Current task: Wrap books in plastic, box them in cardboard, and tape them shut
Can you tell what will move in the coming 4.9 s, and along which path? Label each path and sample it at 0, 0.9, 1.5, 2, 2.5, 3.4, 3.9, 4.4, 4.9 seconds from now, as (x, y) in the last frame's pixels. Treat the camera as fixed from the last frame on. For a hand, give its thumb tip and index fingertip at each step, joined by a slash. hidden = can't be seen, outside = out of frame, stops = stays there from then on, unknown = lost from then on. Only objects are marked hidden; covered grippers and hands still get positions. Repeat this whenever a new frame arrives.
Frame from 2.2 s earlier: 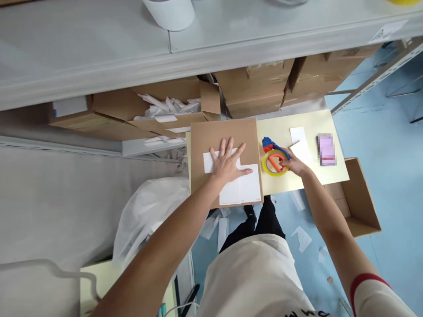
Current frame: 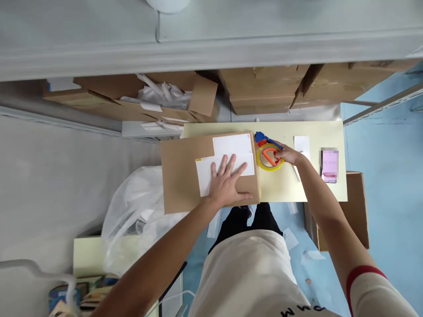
taped cardboard box with white labels: (210, 172) (213, 166) (211, 174) (211, 174) (211, 174) (211, 174) (206, 182) (210, 181) (209, 175)
orange and blue tape dispenser with yellow tape: (268, 152) (258, 230) (269, 260) (237, 221) outside outside stops
left hand: (250, 196)/(245, 163) (255, 193)/(250, 160) (264, 298)/(255, 250) (220, 240)/(209, 194) outside (149, 174)/(156, 172) (124, 210)/(157, 188) (160, 182)/(150, 166) (158, 179)/(165, 164)
right hand: (274, 157)/(266, 141) (269, 235)/(260, 215) (264, 267)/(264, 264) (252, 250)/(270, 220) (272, 33)/outside (268, 197)/(267, 177) (259, 203)/(256, 187) (265, 184)/(269, 171) (242, 186)/(253, 157)

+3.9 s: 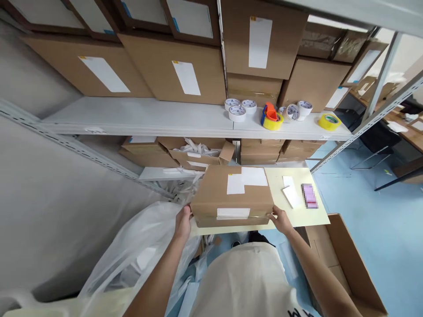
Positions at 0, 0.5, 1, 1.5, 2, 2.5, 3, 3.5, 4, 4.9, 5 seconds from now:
white adhesive label: hidden hidden hidden hidden hidden (294, 196) (301, 192) (286, 171) (278, 179) (301, 177) (298, 178)
folded strip of white labels: (291, 196) (291, 196) (291, 196) (291, 196) (291, 196) (290, 190) (297, 184) (294, 187) (293, 188) (292, 192) (292, 193)
left hand: (190, 203)/(198, 201) (208, 191)/(200, 183) (208, 188)/(211, 182) (270, 189)/(268, 178) (293, 200)/(290, 190) (296, 199)/(291, 202) (304, 189)/(298, 191) (298, 182)/(303, 179) (293, 180)/(292, 187) (301, 175)/(293, 175) (298, 183)/(291, 182)
right hand: (267, 212)/(264, 201) (272, 191)/(272, 187) (259, 193)/(262, 177) (277, 187)/(276, 177) (295, 206)/(288, 200) (300, 208)/(296, 211) (304, 190)/(301, 183) (296, 182)/(293, 186) (296, 187)/(293, 190) (302, 179)/(303, 172) (301, 180)/(306, 172)

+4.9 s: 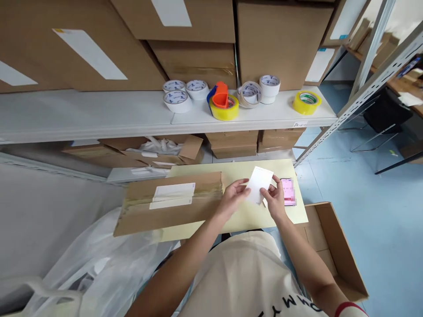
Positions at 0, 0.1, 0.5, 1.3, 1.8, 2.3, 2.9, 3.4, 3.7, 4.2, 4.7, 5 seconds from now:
white adhesive label: (259, 185) (252, 188) (200, 221) (183, 241) (202, 249) (186, 272) (136, 235) (165, 207) (152, 227) (116, 222) (107, 221) (131, 227)
label backing paper: hidden hidden hidden hidden hidden hidden (87, 252) (81, 190) (132, 147) hidden hidden hidden
left hand: (252, 187)/(250, 183) (246, 198)/(244, 194) (190, 235)/(201, 224) (165, 256)/(184, 246) (192, 263)/(203, 255) (178, 278)/(192, 277) (61, 253)/(64, 263) (84, 188)/(86, 191) (126, 151)/(134, 147) (96, 242)/(92, 222) (89, 241)/(101, 235) (100, 234)/(116, 233)
right hand: (260, 188)/(268, 176) (257, 191)/(268, 177) (203, 232)/(200, 224) (188, 246)/(189, 237) (204, 257)/(201, 245) (185, 277)/(181, 270) (145, 232)/(162, 233) (163, 234)/(174, 236) (151, 239)/(164, 240) (115, 229)/(135, 231) (85, 267)/(126, 225) (147, 236)/(160, 224)

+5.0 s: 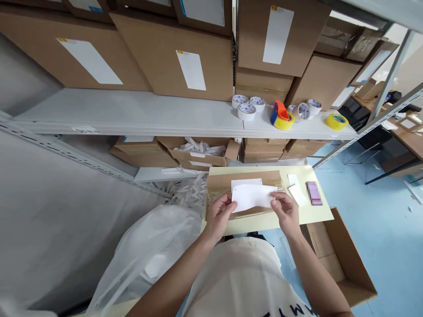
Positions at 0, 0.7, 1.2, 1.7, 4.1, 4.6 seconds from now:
taped cardboard box with white labels: (246, 192) (246, 192) (246, 192) (246, 192) (317, 213) (357, 252)
white adhesive label: (254, 197) (245, 195) (244, 196) (246, 196) (309, 206) (353, 250)
left hand: (237, 201)/(238, 204) (233, 190)/(229, 188) (234, 191)/(225, 184) (229, 193)/(223, 188) unknown
right hand: (272, 202)/(270, 197) (260, 188)/(258, 184) (259, 187)/(258, 183) (258, 182)/(259, 191) (420, 270)/(400, 256) unknown

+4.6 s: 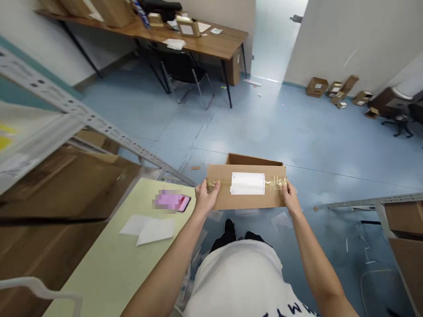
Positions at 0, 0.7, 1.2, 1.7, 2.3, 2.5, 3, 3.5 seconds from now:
taped cardboard box with white labels: (247, 186) (262, 182) (262, 182) hidden hidden hidden hidden hidden
white adhesive label: (248, 183) (263, 181) (263, 181) hidden hidden hidden hidden hidden
left hand: (218, 182)/(211, 179) (242, 176)/(237, 173) (180, 293)/(178, 285) outside outside unknown

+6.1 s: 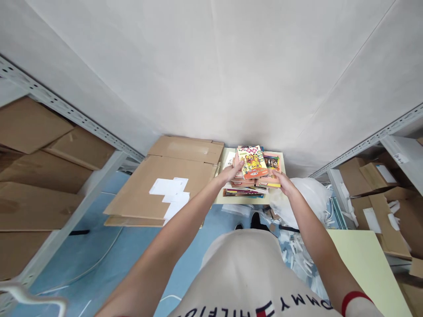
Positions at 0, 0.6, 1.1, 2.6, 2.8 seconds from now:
book stack with pink cover: (272, 169) (278, 172) (278, 172) (294, 168) (284, 160)
right hand: (272, 171)/(268, 170) (276, 172)/(275, 171) (278, 172)/(275, 171) (296, 167)/(291, 166) (288, 159)/(283, 159)

